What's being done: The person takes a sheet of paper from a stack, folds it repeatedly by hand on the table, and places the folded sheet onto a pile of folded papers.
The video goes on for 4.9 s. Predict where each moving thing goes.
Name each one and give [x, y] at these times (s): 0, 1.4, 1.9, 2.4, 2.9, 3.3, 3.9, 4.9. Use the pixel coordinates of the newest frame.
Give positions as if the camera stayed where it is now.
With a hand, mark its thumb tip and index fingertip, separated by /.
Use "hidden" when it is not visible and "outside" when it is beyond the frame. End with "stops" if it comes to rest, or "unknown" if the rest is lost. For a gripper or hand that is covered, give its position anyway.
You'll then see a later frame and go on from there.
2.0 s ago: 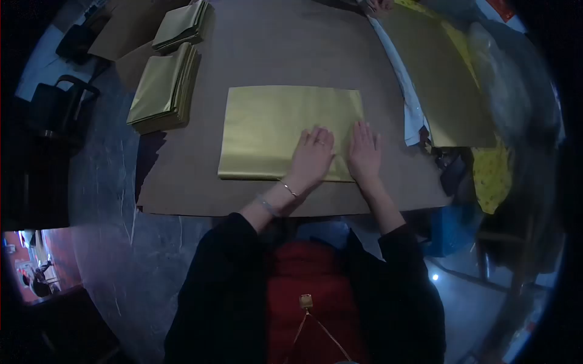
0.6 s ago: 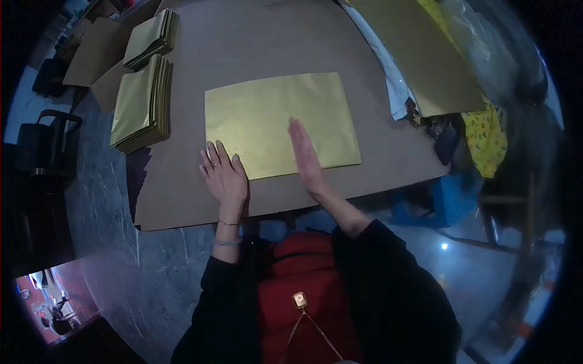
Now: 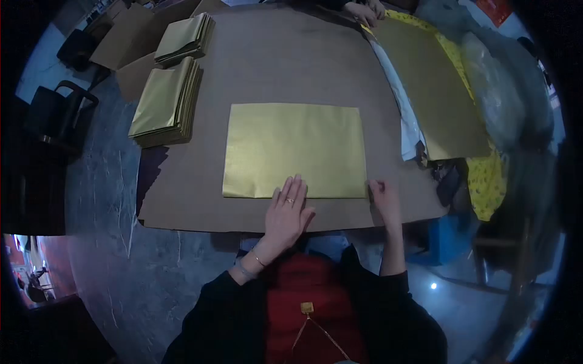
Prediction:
folded gold paper sheet: [294, 150] [262, 147] [257, 149] [251, 151] [252, 150] [253, 150] [257, 153] [261, 149]
left hand: [311, 210]/[303, 182] [294, 231]/[284, 200] [298, 231]/[288, 203] [246, 218]/[239, 206] [244, 211]/[233, 196] [246, 210]/[234, 194] [256, 214]/[243, 194] [277, 196]/[244, 185]
right hand: [373, 181]/[378, 180] [248, 194]/[239, 171] [241, 196]/[229, 180] [240, 199]/[230, 178] unknown

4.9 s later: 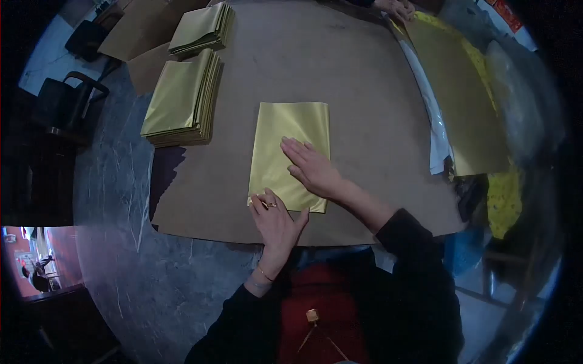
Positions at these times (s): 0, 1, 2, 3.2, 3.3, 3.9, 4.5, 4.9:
left hand: [305, 208]/[270, 194] [299, 207]/[266, 189] [270, 208]/[273, 193] [279, 214]/[271, 193] [279, 213]/[271, 193] [275, 209]/[271, 196] [262, 193]/[247, 194] [263, 186]/[251, 186]
right hand: [290, 170]/[284, 144] [317, 209]/[313, 184] [325, 221]/[323, 209] [343, 215]/[340, 204] [341, 216]/[338, 203] [307, 151]/[302, 127] [360, 181]/[359, 159] [370, 202]/[368, 191]

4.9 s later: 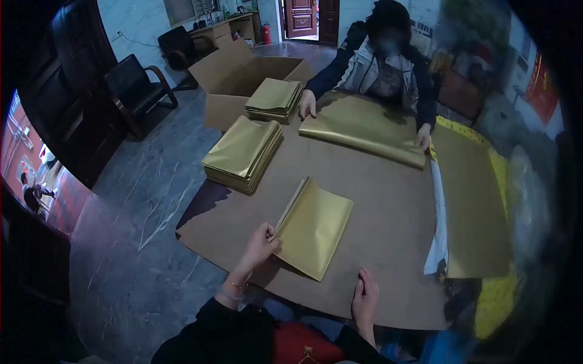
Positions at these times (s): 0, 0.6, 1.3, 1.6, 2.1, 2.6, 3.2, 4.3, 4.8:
folded gold paper sheet: [313, 227] [307, 229] [281, 177] [249, 126] [241, 137] [240, 144] stops
large gold paper sheet: [472, 198] [472, 198] [472, 198] [472, 198] [472, 198] [472, 198] [472, 198] [477, 211] [474, 209]
left hand: [281, 242]/[272, 239] [274, 237]/[268, 223] [246, 186]/[247, 172] [215, 135]/[218, 129] [209, 143]/[213, 139] [208, 151]/[211, 147] [214, 145]/[205, 137] [457, 268]/[456, 267] [455, 264]/[455, 264]
right hand: [361, 283]/[362, 274] [359, 284]/[360, 273] [358, 283]/[360, 272] [360, 284]/[360, 273] [358, 284]/[359, 274] [358, 284]/[358, 275] [361, 282]/[362, 273] [457, 277]/[459, 272] [459, 273]/[461, 269]

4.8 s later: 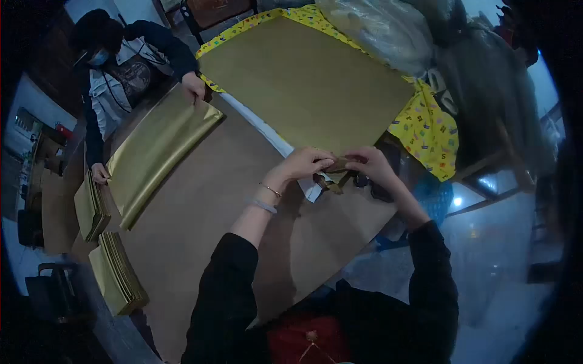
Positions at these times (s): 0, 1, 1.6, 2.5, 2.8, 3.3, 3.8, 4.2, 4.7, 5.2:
large gold paper sheet: [305, 84] [300, 84] [298, 84] [296, 86] [295, 86] [293, 86] [295, 84] [300, 68] [310, 154] [264, 274]
left hand: [331, 164]/[334, 161] [330, 155]/[329, 152] [330, 157]/[329, 155] [329, 158]/[329, 156] [328, 160]/[329, 154] [330, 162]/[331, 154] [333, 162]/[337, 150] [331, 133]/[348, 120] [302, 251]/[317, 241] [251, 338]/[260, 332]
right hand: [348, 165]/[348, 156] [352, 180]/[348, 170] [346, 172]/[346, 166] [346, 173]/[346, 168] [345, 167]/[346, 163] [343, 159]/[348, 152] [351, 162]/[350, 155] [362, 162]/[375, 135] [418, 153]/[411, 146] [396, 219]/[406, 202]

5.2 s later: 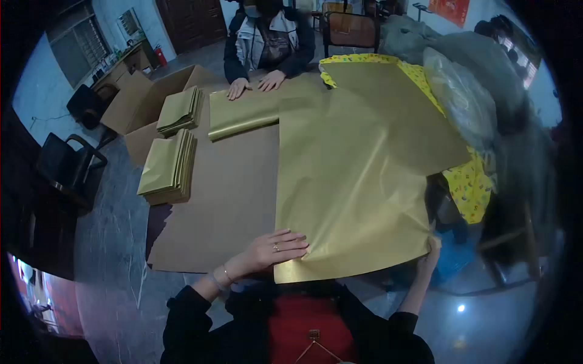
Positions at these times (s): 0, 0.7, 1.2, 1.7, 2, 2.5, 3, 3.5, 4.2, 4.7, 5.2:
large gold paper sheet: [351, 187] [268, 239] [149, 204] [209, 156] [237, 162] [238, 126] [257, 157] [254, 140] [167, 163] [221, 167] [248, 171]
left hand: [289, 256]/[304, 251] [189, 309]/[190, 300] unknown
right hand: [425, 243]/[437, 233] [421, 263]/[417, 249] [520, 118]/[512, 113] [452, 35]/[453, 43] [422, 65]/[427, 77] [412, 12]/[415, 23] [425, 74]/[434, 90] [451, 70]/[454, 84] [498, 68]/[497, 77] [457, 19]/[459, 28] [321, 31]/[325, 42]

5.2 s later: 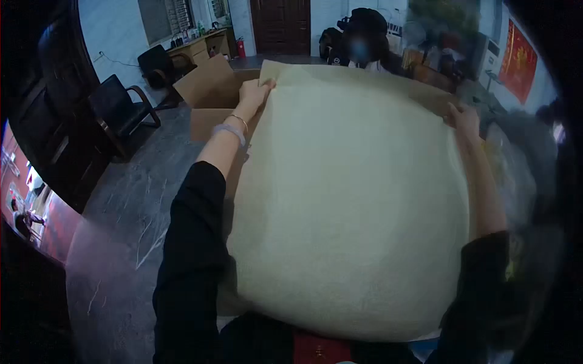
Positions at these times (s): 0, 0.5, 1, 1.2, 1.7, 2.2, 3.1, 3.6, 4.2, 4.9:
large gold paper sheet: [348, 200] [359, 196] [356, 190] [362, 181] [363, 182] [367, 187] [360, 218] stops
left hand: [274, 80]/[265, 87] [302, 98]/[292, 111] [304, 95]/[295, 100] [312, 83]/[305, 91] [305, 78]/[293, 89] [304, 134]/[297, 130] [288, 242]/[295, 237] [311, 259]/[314, 249] [350, 270]/[349, 257] [350, 270]/[351, 260]
right hand: [449, 100]/[449, 110] [438, 126]/[437, 133] [438, 119]/[439, 126] [447, 108]/[444, 113] [443, 107]/[443, 104] [444, 163]/[441, 161] [435, 250]/[433, 240] [433, 255]/[433, 246] stops

